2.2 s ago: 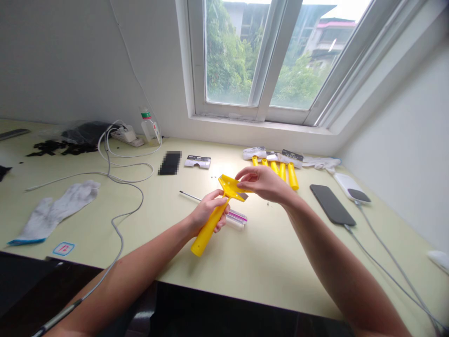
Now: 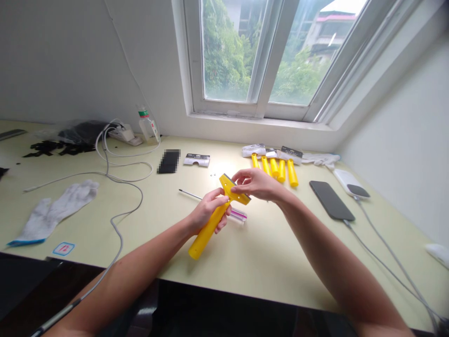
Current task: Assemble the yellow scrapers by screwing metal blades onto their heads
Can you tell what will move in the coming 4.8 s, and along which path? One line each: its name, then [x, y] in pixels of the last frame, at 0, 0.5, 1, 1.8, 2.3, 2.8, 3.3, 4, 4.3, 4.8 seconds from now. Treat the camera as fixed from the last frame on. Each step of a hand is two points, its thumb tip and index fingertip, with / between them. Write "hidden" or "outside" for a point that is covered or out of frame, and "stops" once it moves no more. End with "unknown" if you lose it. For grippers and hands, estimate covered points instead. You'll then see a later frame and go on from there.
yellow scraper with metal blade: [215, 217] [213, 218] [211, 218] [190, 197] [197, 201] [202, 207] stops
left hand: [229, 196]/[233, 196] [229, 192]/[232, 195] [229, 191]/[230, 196] [194, 167]/[195, 175] [204, 173]/[205, 181] [212, 178]/[212, 186] [216, 181]/[215, 188] [217, 181]/[215, 189] [218, 181]/[216, 189] [221, 184]/[217, 191]
right hand: [231, 190]/[232, 185] [232, 187]/[228, 183] [230, 186]/[227, 180] [217, 175]/[216, 177] [229, 176]/[228, 174] [235, 176]/[232, 176] [240, 182]/[231, 184] [227, 184]/[228, 187] [229, 185]/[228, 188] [230, 186]/[230, 190]

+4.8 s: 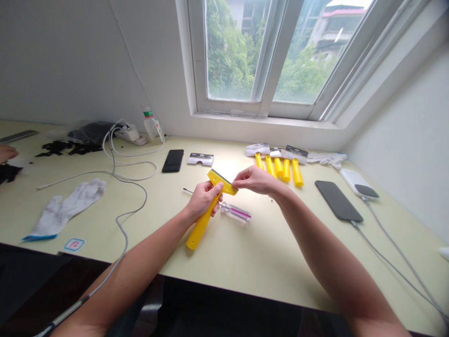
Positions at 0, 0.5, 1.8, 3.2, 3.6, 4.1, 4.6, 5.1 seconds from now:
yellow scraper with metal blade: [208, 208] [207, 207] [213, 216] [224, 187] [208, 200] stops
small metal screw: [278, 197] [278, 197] [278, 197] [278, 197] [279, 198] [261, 185] [234, 180] [231, 179]
left hand: [225, 183]/[221, 190] [222, 181]/[219, 189] [231, 191]/[231, 200] [226, 196]/[229, 180] [222, 182]/[219, 187] [222, 182]/[220, 185] [225, 185]/[225, 188] [224, 185]/[223, 188]
right hand: [234, 186]/[234, 189] [253, 185]/[240, 186] [224, 188]/[220, 176] [244, 175]/[238, 169] [282, 202]/[282, 196] [262, 189]/[262, 187] [235, 182]/[236, 182] [231, 178]/[235, 178]

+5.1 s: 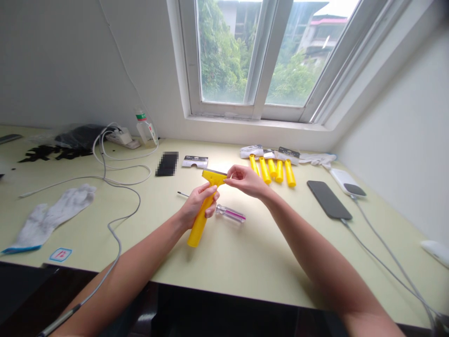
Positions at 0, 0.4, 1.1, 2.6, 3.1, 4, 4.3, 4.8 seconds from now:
yellow scraper with metal blade: [205, 206] [204, 205] [199, 199] [199, 201] [199, 199] stops
screwdriver with clear and purple handle: [222, 211] [222, 211] [233, 191] [261, 150] [259, 150] [260, 150] [251, 152] [256, 156]
small metal screw: [224, 182] [222, 180] [208, 174] [210, 173] [210, 172] [211, 173] hidden hidden
left hand: [218, 187]/[218, 190] [216, 185]/[216, 189] [206, 179]/[204, 184] [207, 179]/[204, 183] [207, 178]/[204, 184] stops
right hand: [225, 181]/[229, 180] [223, 180]/[228, 181] [247, 194]/[249, 189] [287, 135]/[289, 133] [286, 135]/[288, 133] [281, 131]/[287, 134] [266, 142]/[273, 126] [265, 154]/[265, 140]

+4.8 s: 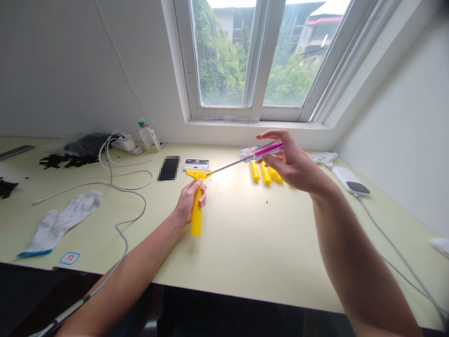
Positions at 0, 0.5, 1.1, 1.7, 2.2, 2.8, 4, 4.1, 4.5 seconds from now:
right hand: [261, 155]/[261, 141] [266, 153]/[264, 140] [262, 155]/[263, 148] [264, 148]/[267, 146] [263, 150]/[265, 145] [263, 149]/[266, 134] [255, 158]/[258, 147] [260, 150]/[263, 151] [254, 161]/[255, 151]

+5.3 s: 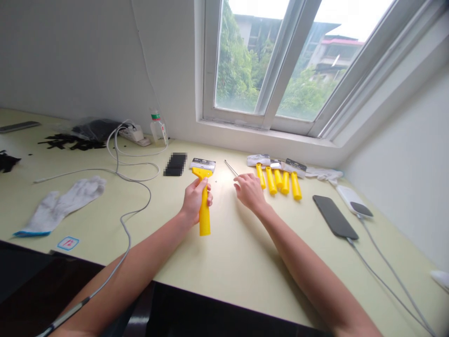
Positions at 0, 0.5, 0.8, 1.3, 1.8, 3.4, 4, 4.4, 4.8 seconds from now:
yellow scraper with metal blade: [204, 199] [204, 198] [209, 188] [215, 183] [216, 184] [216, 200] [217, 209] stops
screwdriver with clear and purple handle: [239, 177] [237, 168] stops
small metal screw: [272, 211] [272, 211] hidden hidden hidden [270, 207] [237, 185] stops
left hand: [210, 179]/[207, 184] [205, 177]/[206, 171] [218, 182]/[209, 167] [222, 189]/[218, 176] [222, 189]/[216, 171] [225, 189]/[229, 184] stops
right hand: [236, 184]/[234, 182] [220, 179]/[218, 181] [226, 183]/[222, 181] [229, 183]/[228, 184] [230, 181]/[229, 182] [271, 208]/[269, 205] [235, 187]/[235, 187] [233, 185]/[233, 185] [230, 184]/[234, 184]

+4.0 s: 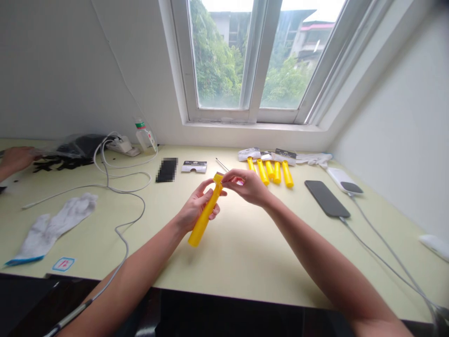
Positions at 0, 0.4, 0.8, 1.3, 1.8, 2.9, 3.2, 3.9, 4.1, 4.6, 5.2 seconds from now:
yellow scraper with metal blade: [208, 209] [208, 209] [207, 208] [209, 211] [207, 210] [204, 205] [204, 205] [203, 205] [202, 204] [200, 203] [198, 201]
screwdriver with clear and purple handle: [223, 166] [223, 166] [223, 166] [223, 166] [223, 166] [265, 155] [262, 156] [261, 157] [259, 157] [252, 160] [251, 161]
left hand: [213, 189]/[216, 181] [213, 189]/[216, 180] [213, 189]/[216, 181] [218, 193]/[218, 189] [217, 190]/[219, 187] [209, 185]/[208, 181] [209, 185]/[208, 181] [210, 185]/[208, 182] [208, 184]/[206, 181] [205, 183]/[203, 180] [203, 182]/[200, 179]
right hand: [223, 185]/[223, 185] [220, 183]/[221, 183] [217, 182]/[223, 182] [221, 186]/[223, 182] [221, 184]/[219, 179] [294, 131]/[290, 136] [290, 132]/[286, 138] [286, 133]/[281, 136] [284, 135]/[282, 138] [266, 149]/[269, 147] [264, 157]/[265, 144]

